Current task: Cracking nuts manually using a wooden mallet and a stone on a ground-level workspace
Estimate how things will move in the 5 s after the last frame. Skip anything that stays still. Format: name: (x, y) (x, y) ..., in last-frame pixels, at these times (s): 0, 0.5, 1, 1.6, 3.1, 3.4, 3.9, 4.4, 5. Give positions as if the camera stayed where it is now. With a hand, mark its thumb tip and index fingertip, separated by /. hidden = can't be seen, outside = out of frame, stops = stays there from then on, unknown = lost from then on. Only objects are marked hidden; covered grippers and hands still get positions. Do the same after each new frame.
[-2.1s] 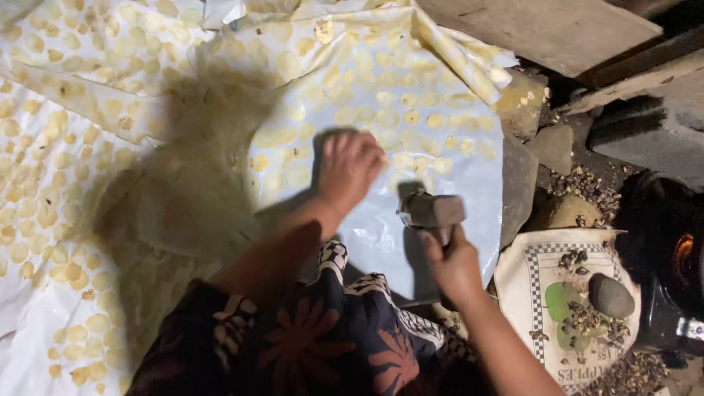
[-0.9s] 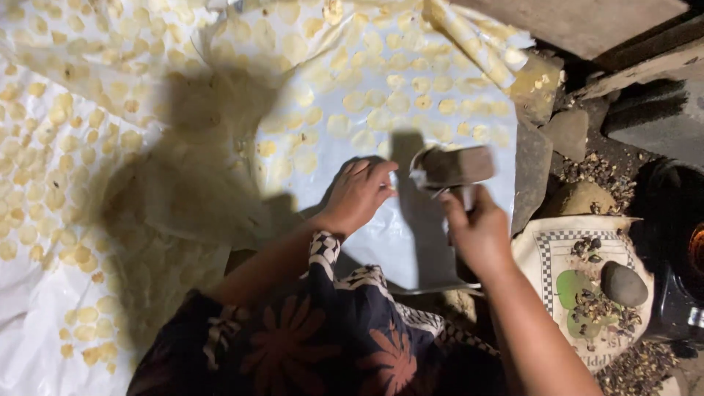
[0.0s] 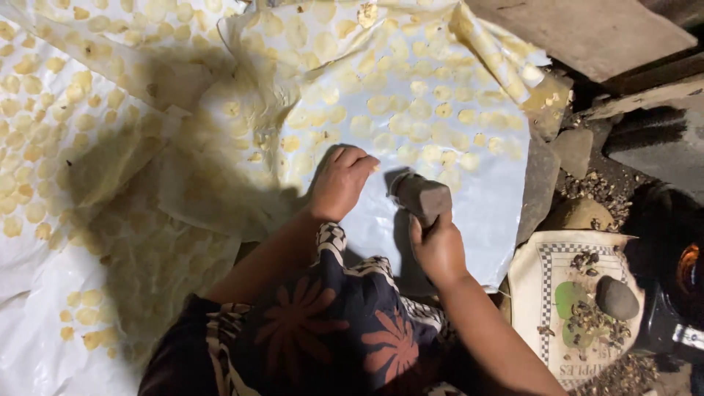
mallet with brown handle: (424, 199) (438, 178) (418, 172) (489, 141) (366, 130) (375, 160) (477, 256) (481, 191) (500, 213)
left hand: (372, 169)/(374, 164) (387, 175)/(385, 168) (362, 175)/(364, 167) (377, 171)/(370, 165) (314, 154)/(320, 132) (319, 159)/(326, 137) (409, 134)/(419, 109) (407, 125)/(403, 77) (476, 297)/(520, 287)
right hand: (415, 218)/(433, 217) (427, 196)/(444, 198) (416, 192)/(431, 186) (458, 168)/(462, 215) (363, 154)/(385, 154) (373, 184)/(393, 178) (468, 272)/(482, 278) (472, 217)/(489, 211) outside

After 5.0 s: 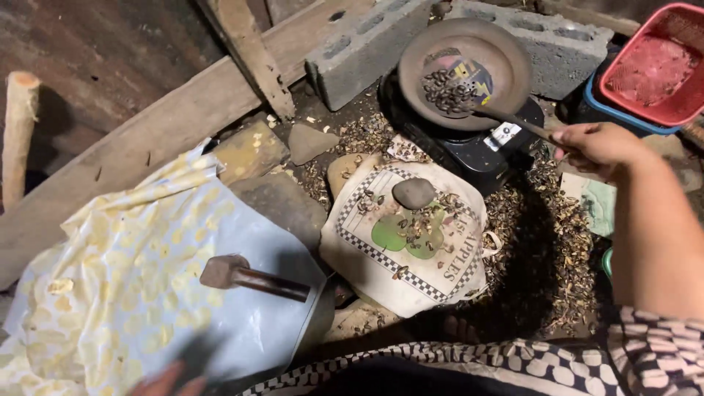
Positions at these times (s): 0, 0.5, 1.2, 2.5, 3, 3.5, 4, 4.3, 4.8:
round grey stone: (414, 194) (414, 194) (414, 194) (414, 194) (414, 194) (414, 194) (414, 194) (414, 194) (430, 198)
ladle with long wooden handle: (506, 117) (509, 115) (506, 124) (510, 111) (520, 121) stops
handful of nuts: hidden hidden hidden hidden hidden (446, 95) (409, 167) (374, 207) (374, 207)
left hand: (222, 393)/(236, 351) (315, 378)/(313, 321) (323, 373)/(320, 331) (321, 379)/(314, 335) (302, 372)/(309, 346) (308, 352)/(307, 335) (390, 189)/(403, 189) (384, 220)/(390, 226) (412, 234)/(406, 230)
right hand: (561, 134)/(549, 138) (559, 131)/(544, 126) (570, 138)/(552, 135) (563, 133)/(555, 127) (462, 88)/(486, 80) (445, 98)/(450, 92) (420, 161)/(414, 163) (421, 243)/(421, 238) (427, 203)/(426, 182)

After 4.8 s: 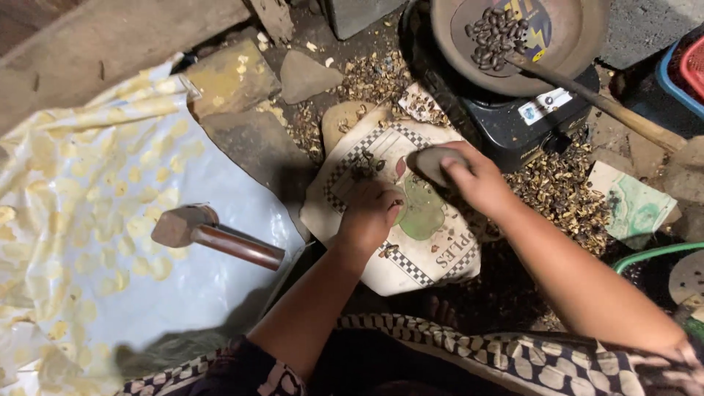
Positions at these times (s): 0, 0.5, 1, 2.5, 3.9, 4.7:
round grey stone: (436, 164) (414, 204) (420, 191) (405, 190) (391, 180) (398, 179)
left hand: (405, 203)/(399, 197) (389, 199)/(395, 188) (404, 203)/(399, 191) (380, 194)/(376, 189) (354, 201)/(360, 189) (358, 198)/(363, 188)
right hand: (431, 171)/(434, 144) (416, 220)/(413, 190) (420, 215)/(418, 184) (404, 209)/(408, 179) (390, 201)/(394, 168) (400, 199)/(398, 165)

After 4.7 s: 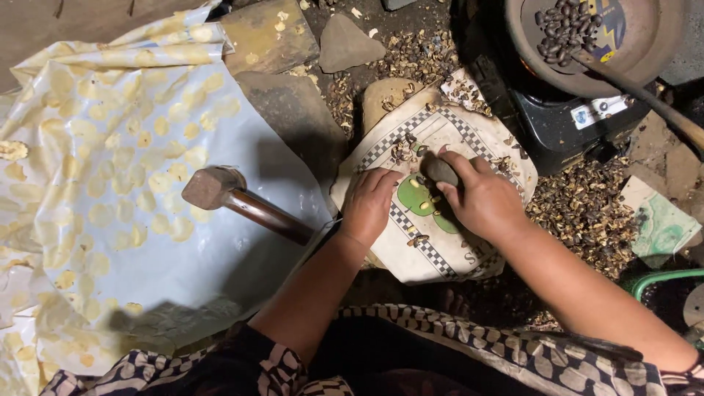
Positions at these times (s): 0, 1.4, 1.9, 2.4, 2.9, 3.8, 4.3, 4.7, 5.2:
round grey stone: (441, 171) (478, 176) (468, 178) (509, 175) stops
handful of nuts: (409, 160) (409, 160) (409, 160) (409, 160) (409, 160) (409, 160) (415, 227) (387, 194) (394, 202)
left hand: (395, 185)/(401, 175) (431, 194)/(426, 163) (435, 219)/(422, 169) (423, 172)/(426, 168) (412, 180)/(417, 177) (415, 175)/(423, 173) (408, 228)/(407, 227) (392, 181)/(393, 188) (405, 174)/(412, 180)
right hand: (443, 191)/(445, 156) (475, 196)/(485, 165) (466, 200)/(478, 173) (481, 205)/(483, 189) (462, 226)/(465, 213) (448, 202)/(448, 196) (426, 213)/(426, 206) (419, 184)/(416, 174) (452, 180)/(445, 161)

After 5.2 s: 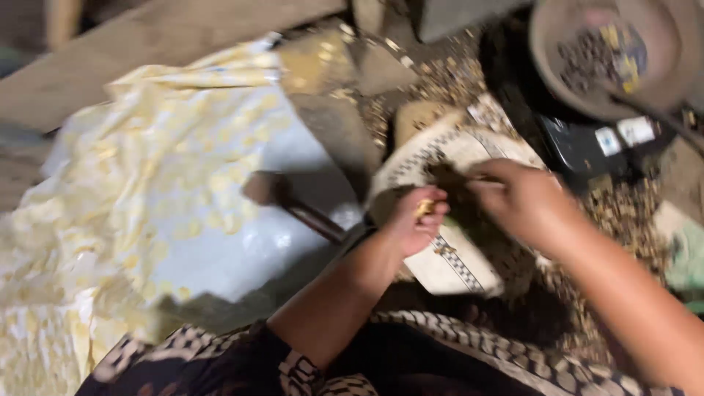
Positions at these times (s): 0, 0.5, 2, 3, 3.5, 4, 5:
mallet with brown handle: (286, 200) (286, 200) (300, 140) (290, 121) (279, 100) (272, 137) (327, 198)
handful of nuts: (425, 208) hidden hidden (183, 180) hidden hidden hidden
left hand: (435, 187)/(441, 192) (229, 155)/(234, 156) (241, 144)/(239, 120) (239, 188)/(226, 184) (269, 165)/(262, 164) (178, 193)/(177, 187) (222, 182)/(220, 181)
right hand: (479, 188)/(472, 172) (303, 220)/(313, 196) (306, 155)/(323, 156) (290, 151)/(312, 132) (278, 130)/(291, 122) (270, 158)/(294, 145) (322, 215)/(340, 207)

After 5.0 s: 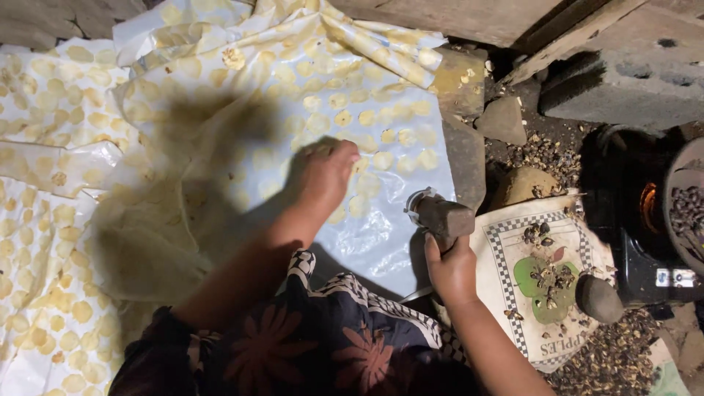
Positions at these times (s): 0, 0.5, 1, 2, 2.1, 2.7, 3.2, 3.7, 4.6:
mallet with brown handle: (443, 220) (551, 190) (496, 163) (457, 169) (476, 164) (473, 180) (439, 179) (488, 199) (378, 207)
left hand: (361, 158)/(357, 156) (433, 181)/(432, 185) (360, 178)/(362, 172) (339, 177)/(337, 168) (336, 177)/(333, 166) (377, 183)/(379, 175) (318, 184)/(323, 178) (365, 215)/(370, 184) (182, 186)/(190, 178)
right hand: (428, 233)/(448, 233) (519, 202)/(510, 220) (475, 184)/(490, 190) (440, 193)/(458, 194) (453, 188)/(470, 185) (444, 197)/(443, 221) (417, 200)/(439, 213) (451, 224)/(446, 250) (368, 232)/(394, 231)

